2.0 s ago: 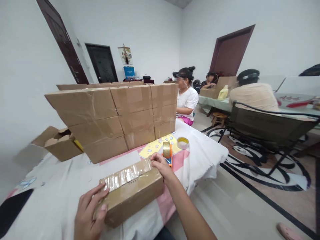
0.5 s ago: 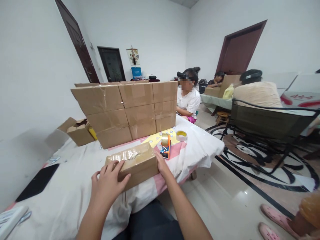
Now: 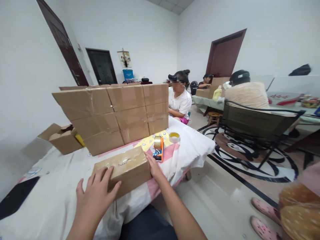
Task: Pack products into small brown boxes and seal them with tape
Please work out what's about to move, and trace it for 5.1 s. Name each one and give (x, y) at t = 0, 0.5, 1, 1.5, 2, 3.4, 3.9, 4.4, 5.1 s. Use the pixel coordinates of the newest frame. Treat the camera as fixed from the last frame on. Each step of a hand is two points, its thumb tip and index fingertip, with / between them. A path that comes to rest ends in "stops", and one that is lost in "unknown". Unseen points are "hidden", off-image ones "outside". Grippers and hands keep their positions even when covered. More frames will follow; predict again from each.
orange and blue tape dispenser: (158, 147) (158, 147) (158, 147) (158, 147) (158, 147) (164, 157) (162, 161) (159, 166) (162, 164)
left hand: (114, 179)/(112, 168) (116, 179)/(111, 167) (115, 179)/(111, 167) (114, 179)/(110, 168) (115, 179)/(110, 167) (129, 180)/(125, 170) (156, 180)/(158, 177) (157, 186)/(158, 190) (155, 191)/(157, 198)
right hand: (147, 155)/(142, 151) (146, 155)/(142, 151) (146, 155)/(142, 151) (146, 155)/(142, 151) (146, 156)/(142, 151) (168, 148)/(166, 152) unknown

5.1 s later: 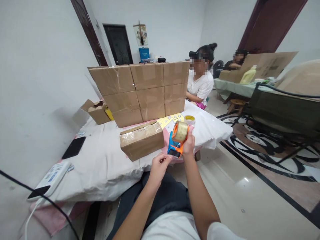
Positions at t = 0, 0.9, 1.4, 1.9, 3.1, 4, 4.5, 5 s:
orange and blue tape dispenser: (178, 138) (178, 139) (178, 140) (178, 142) (171, 123) stops
left hand: (172, 155)/(173, 161) (170, 159)/(170, 164) (171, 159)/(170, 164) (172, 160)/(171, 165) (155, 152)/(148, 147) unknown
right hand: (191, 128)/(182, 132) (191, 130)/(183, 136) (191, 129)/(182, 134) (190, 129)/(182, 133) (158, 147)/(157, 144) (138, 121)/(141, 125) (141, 125)/(142, 127) (138, 123)/(139, 125)

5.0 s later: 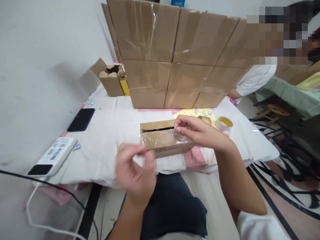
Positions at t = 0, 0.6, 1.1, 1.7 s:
right hand: (178, 128)/(179, 131) (168, 127)/(168, 125) (166, 129)/(168, 124) (179, 136)/(179, 124)

